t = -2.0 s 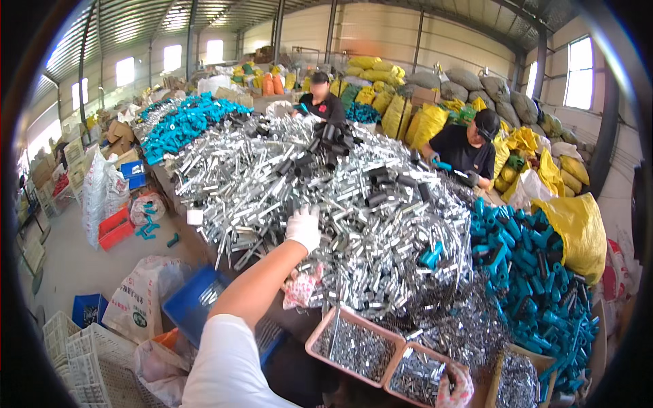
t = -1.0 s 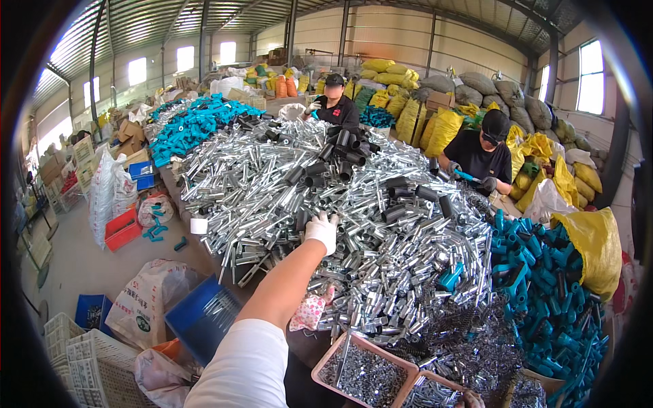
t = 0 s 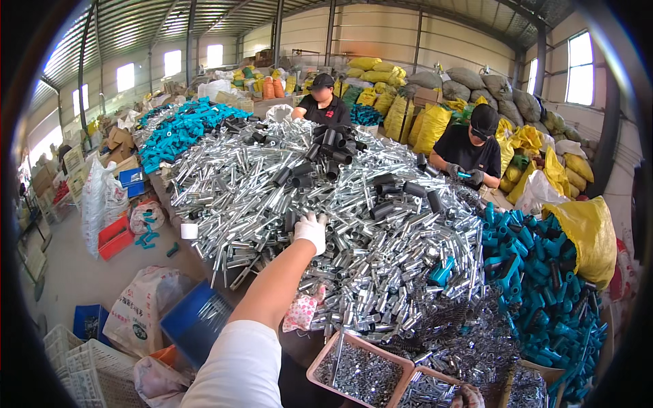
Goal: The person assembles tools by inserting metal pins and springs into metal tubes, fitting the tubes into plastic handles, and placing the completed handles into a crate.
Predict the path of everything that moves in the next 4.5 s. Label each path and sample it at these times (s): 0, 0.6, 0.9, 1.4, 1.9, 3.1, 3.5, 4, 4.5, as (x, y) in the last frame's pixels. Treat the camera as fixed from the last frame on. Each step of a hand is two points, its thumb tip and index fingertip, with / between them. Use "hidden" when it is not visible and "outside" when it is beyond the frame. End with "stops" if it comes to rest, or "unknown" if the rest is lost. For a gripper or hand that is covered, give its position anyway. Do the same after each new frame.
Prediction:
silver metal tube: hidden hidden hidden hidden hidden (407, 328) (393, 376) (412, 394) outside
small metal valve pin: hidden hidden hidden hidden hidden hidden (453, 394) outside hidden
left hand: (318, 240)/(319, 217) (312, 244)/(313, 219) (313, 242)/(313, 217) (317, 242)/(317, 218) (315, 241)/(316, 218) (381, 338)/(387, 328) (392, 371)/(403, 372) (412, 405)/(416, 380) outside
right hand: (459, 398)/(463, 389) (452, 398)/(459, 390) (451, 399)/(459, 390) (461, 396)/(463, 389) (459, 397)/(463, 389) (409, 380)/(427, 351) outside/(441, 404) outside outside

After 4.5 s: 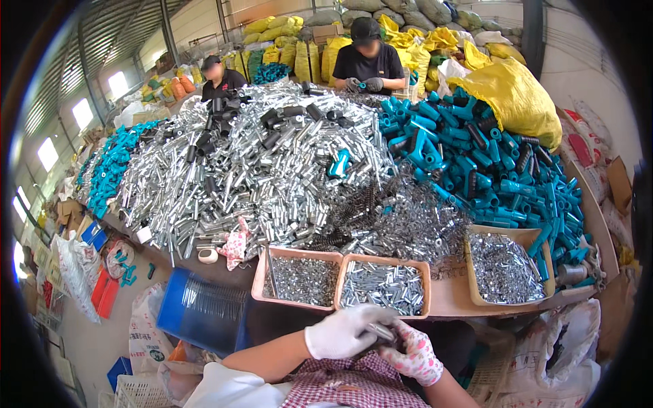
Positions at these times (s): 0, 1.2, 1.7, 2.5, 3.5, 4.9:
silver metal tube: (380, 331) (366, 266) (399, 276) (392, 259) (395, 263) (402, 264)
dark coil spring: hidden (332, 221) (332, 252) (339, 262) (334, 257) (388, 274)
left hand: (372, 338)/(393, 318) (334, 229)/(329, 216) (344, 258)/(341, 257) (332, 250)/(341, 252) (326, 245)/(337, 232) (389, 276)/(392, 268)
right hand: (380, 353)/(380, 325) (401, 286)/(378, 281) (412, 293)/(407, 287) (398, 276)/(395, 267) (403, 280)/(396, 267) (395, 286)/(402, 262)

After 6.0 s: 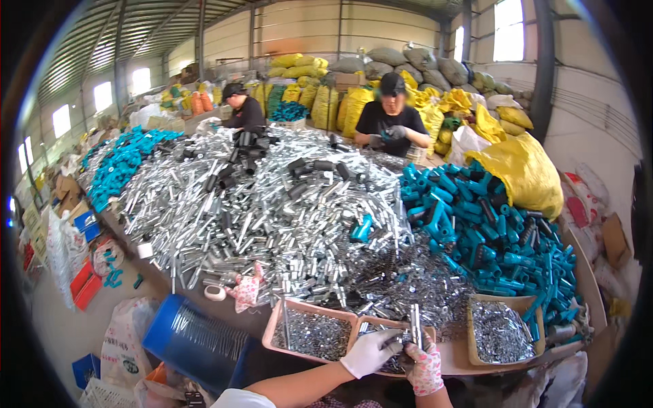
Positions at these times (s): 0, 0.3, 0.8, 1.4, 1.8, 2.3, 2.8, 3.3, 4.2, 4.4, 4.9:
silver metal tube: (415, 326) (416, 328) (419, 329) (418, 326) (418, 326) (416, 328) (417, 325) (416, 346) (340, 393) (339, 388) (330, 389)
left hand: (405, 347)/(406, 335) (406, 344)/(402, 332) (402, 349)/(402, 335) (405, 348)/(397, 337) (402, 351)/(398, 336) (403, 349)/(399, 338) (392, 337)/(386, 330) (334, 337)/(338, 323) (284, 376)/(285, 362) (223, 332)/(219, 333) (239, 333)/(238, 331)
right hand: (409, 345)/(414, 328) (410, 347)/(418, 330) (410, 349)/(416, 331) (409, 346)/(413, 328) (409, 345)/(414, 328) (410, 349)/(414, 329) (410, 350)/(408, 331) (411, 355)/(410, 337) (342, 406)/(342, 387) (339, 399)/(343, 382) (332, 400)/(333, 382)

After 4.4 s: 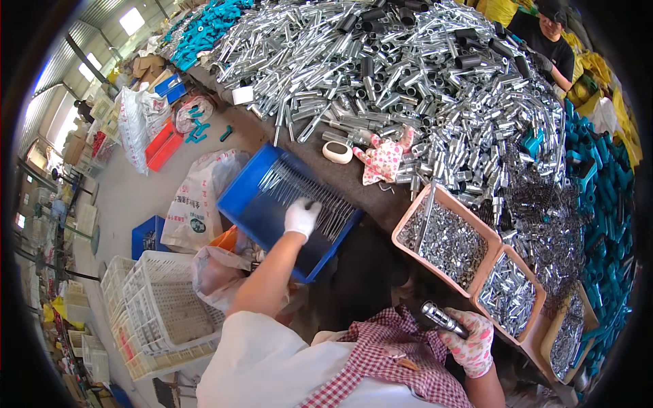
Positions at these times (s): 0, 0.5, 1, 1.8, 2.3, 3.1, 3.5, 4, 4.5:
silver metal tube: (443, 320) (433, 317) (449, 310) (464, 334) (475, 334) (470, 329) (491, 334) (523, 324) (528, 308)
thin metal rod: hidden hidden (320, 201) (452, 304) (463, 303) hidden hidden hidden hidden
left hand: (319, 203)/(313, 202) (331, 203)/(330, 200) (326, 196)/(326, 191) (450, 291)/(454, 287) (460, 279)/(462, 289) (460, 306)/(468, 315) (486, 312)/(490, 317) (568, 299)/(570, 291) (565, 229)/(564, 223)
right hand: (438, 335)/(449, 313) (429, 332)/(439, 309) (447, 326)/(459, 305) (459, 351)/(473, 331) (471, 352)/(482, 331) (463, 349)/(487, 316) (481, 349)/(509, 329) (515, 335)/(525, 322) (520, 318)/(528, 308)

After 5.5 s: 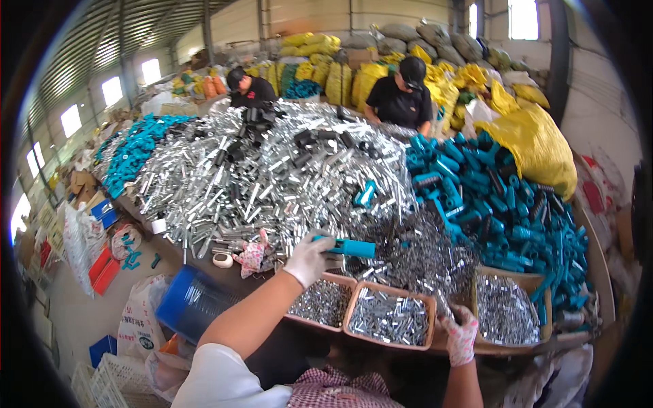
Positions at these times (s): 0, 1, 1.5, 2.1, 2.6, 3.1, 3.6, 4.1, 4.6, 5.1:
teal plastic handle: (346, 247) (339, 377) (367, 369) (378, 361) (376, 361) (369, 369) (359, 380) (352, 382) (353, 373) (362, 356)
left hand: (330, 243)/(331, 237) (334, 359)/(336, 366) (371, 300)/(370, 287) (373, 296)/(376, 293) (374, 347)/(370, 342) (361, 354)/(359, 353) (347, 383)/(342, 371) (346, 392)/(336, 374) (344, 380)/(348, 359) (324, 312)/(324, 310)
right hand: (444, 319)/(446, 309) (341, 397)/(348, 369) (367, 386)/(371, 373) (380, 377)/(385, 365) (371, 374)/(378, 360) (363, 381)/(377, 358) (356, 392)/(367, 368) (356, 397)/(363, 369) (363, 391)/(364, 359) (373, 384)/(378, 351)

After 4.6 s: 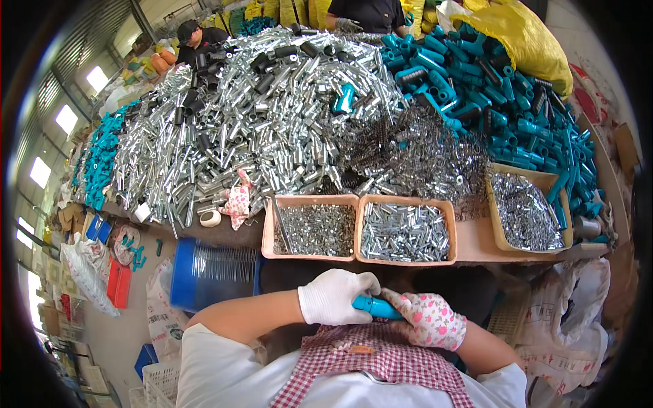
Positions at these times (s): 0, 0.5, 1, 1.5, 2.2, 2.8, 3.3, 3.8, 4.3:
silver metal tube: hidden hidden hidden hidden (421, 314) (413, 301) (410, 317) hidden hidden
teal plastic handle: (377, 307) (382, 285) (380, 277) (383, 310) (395, 265) (387, 267) (383, 289) (365, 297) (344, 254)
left hand: (369, 319)/(367, 291) (330, 241)/(330, 239) (361, 275)/(358, 264) (351, 313)/(368, 298) (350, 238)/(343, 235) (372, 258)/(368, 249) (369, 291)/(369, 273) (348, 311)/(350, 291) (310, 236)/(302, 220)
right hand: (392, 325)/(385, 288) (401, 315)/(398, 275) (393, 299)/(392, 259) (392, 328)/(382, 286) (416, 290)/(398, 267) (409, 273)/(384, 265) (394, 304)/(378, 279) (376, 327)/(368, 282) (361, 288)/(349, 244)

